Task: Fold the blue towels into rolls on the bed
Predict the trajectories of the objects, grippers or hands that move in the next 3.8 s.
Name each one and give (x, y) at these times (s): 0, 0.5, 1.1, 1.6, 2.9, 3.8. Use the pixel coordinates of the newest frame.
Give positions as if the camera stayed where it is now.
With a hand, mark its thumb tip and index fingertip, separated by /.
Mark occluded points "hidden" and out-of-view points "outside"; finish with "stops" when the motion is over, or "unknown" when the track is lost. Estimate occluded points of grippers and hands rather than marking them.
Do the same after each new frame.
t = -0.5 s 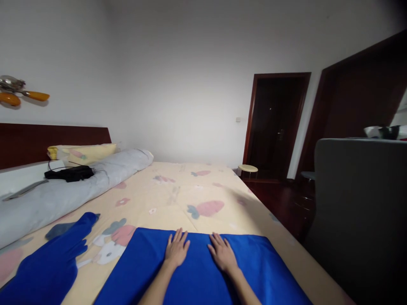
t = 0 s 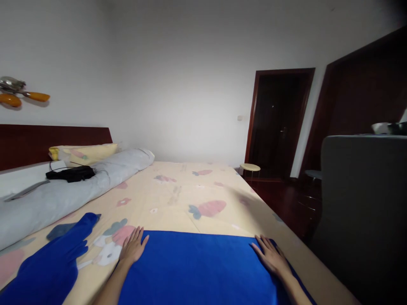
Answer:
left hand: (147, 237)/(142, 228) (196, 260)/(197, 244) (123, 272)/(125, 255) (196, 292)/(195, 268) (191, 267)/(196, 246) (148, 239)/(142, 230)
right hand: (253, 245)/(257, 236) (202, 261)/(202, 246) (285, 280)/(288, 264) (197, 295)/(197, 271) (193, 269)/(190, 249) (260, 248)/(271, 241)

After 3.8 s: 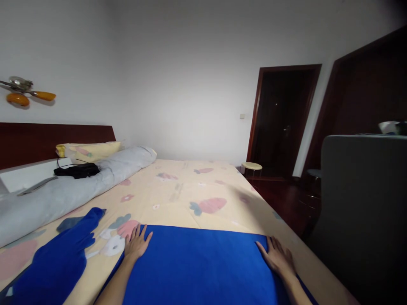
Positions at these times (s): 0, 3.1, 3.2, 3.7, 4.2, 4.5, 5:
blue towel with white tag: (205, 269) (201, 250) (203, 251) (187, 238) (191, 242) (193, 239) (192, 235)
left hand: (150, 234)/(145, 225) (191, 190)/(191, 193) (183, 184)/(182, 184) (150, 186)/(153, 181) (148, 189)/(149, 188) (150, 190)/(150, 189) (149, 191)/(148, 191)

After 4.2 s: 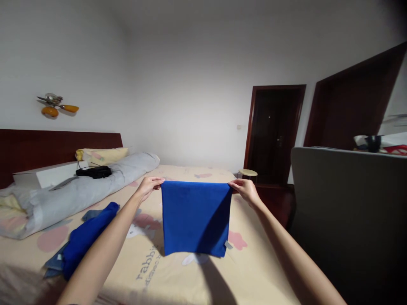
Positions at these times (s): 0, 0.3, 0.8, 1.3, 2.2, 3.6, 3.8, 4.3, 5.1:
blue towel with white tag: (195, 217) (196, 216) (196, 214) (197, 215) (199, 207) (198, 248) stops
left hand: (166, 181)/(165, 182) (167, 182)/(165, 182) (166, 183)/(164, 184) (168, 182)/(164, 184) (171, 208)/(169, 211) (192, 271)/(191, 254) (179, 273)/(176, 255) (191, 252)/(194, 240) (190, 241)/(195, 229)
right hand: (226, 183)/(227, 183) (227, 181)/(227, 182) (227, 184)/(229, 187) (225, 180)/(229, 185) (228, 209)/(228, 212) (199, 271)/(202, 255) (213, 276)/(218, 258) (198, 253)/(194, 241) (195, 242)/(192, 232)

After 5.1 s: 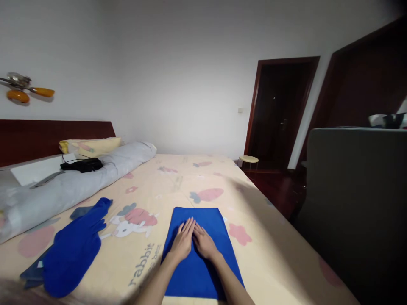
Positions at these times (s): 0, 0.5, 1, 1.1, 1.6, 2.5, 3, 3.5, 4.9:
blue towel with white tag: (200, 247) (200, 247) (200, 247) (200, 247) (200, 247) (200, 247) (198, 249) (198, 245) (199, 239)
left hand: (189, 236)/(194, 223) (178, 228)/(177, 216) (187, 220)/(184, 211) (184, 218)/(180, 209) (182, 219)/(176, 210) (165, 291)/(174, 272) (153, 292)/(165, 284) (160, 275)/(165, 274) (191, 282)/(197, 259)
right hand: (194, 238)/(191, 226) (212, 227)/(213, 217) (204, 220)/(205, 212) (211, 217)/(215, 211) (216, 219)/(218, 211) (238, 292)/(232, 271) (245, 299)/(238, 288) (238, 278)/(236, 283) (203, 285)/(199, 261)

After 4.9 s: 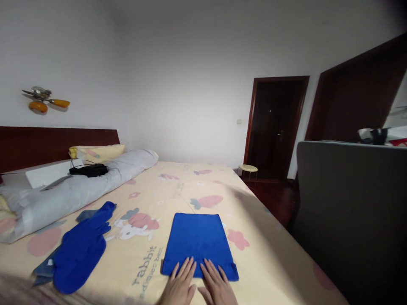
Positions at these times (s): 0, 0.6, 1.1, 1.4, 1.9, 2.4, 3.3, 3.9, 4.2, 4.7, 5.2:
blue towel with white tag: (199, 242) (198, 243) (198, 236) (198, 234) (198, 236) (199, 246) (198, 244) (198, 247) (197, 252) (196, 250) (196, 249)
left hand: (191, 285)/(197, 262) (162, 271)/(175, 262) (165, 248)/(169, 243) (187, 260)/(194, 244) (171, 260)/(180, 246) (161, 268)/(174, 262) (190, 274)/(196, 252) (163, 268)/(178, 252) (163, 263)/(173, 250) (173, 258)/(182, 241) (180, 266)/(186, 246)
right hand: (202, 287)/(199, 264) (231, 275)/(222, 265) (230, 251)/(226, 246) (200, 262)/(196, 246) (227, 263)/(219, 247) (232, 272)/(227, 271) (202, 276)/(198, 255) (231, 272)/(221, 254) (232, 264)/(224, 253) (218, 256)/(212, 243) (215, 265)/(209, 246)

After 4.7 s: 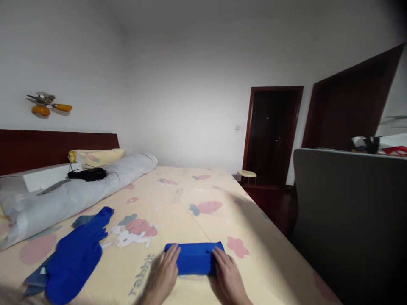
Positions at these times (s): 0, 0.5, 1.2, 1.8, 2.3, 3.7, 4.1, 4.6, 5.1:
blue towel with white tag: (195, 258) (195, 257) (195, 262) (194, 255) (195, 255) (193, 252) (201, 238) (213, 246) (248, 230)
left hand: (171, 267)/(181, 249) (178, 276)/(185, 254) (161, 265)/(167, 259) (182, 268)/(190, 245) (179, 266)/(183, 247) (170, 265)/(172, 246) (190, 277)/(192, 264) (200, 302)/(200, 270) (203, 304)/(203, 281)
right hand: (218, 265)/(211, 251) (214, 275)/(208, 254) (229, 263)/(222, 253) (204, 269)/(195, 245) (209, 264)/(207, 246) (221, 257)/(213, 246) (212, 214)/(209, 209) (222, 216)/(217, 214) (254, 204)/(247, 202)

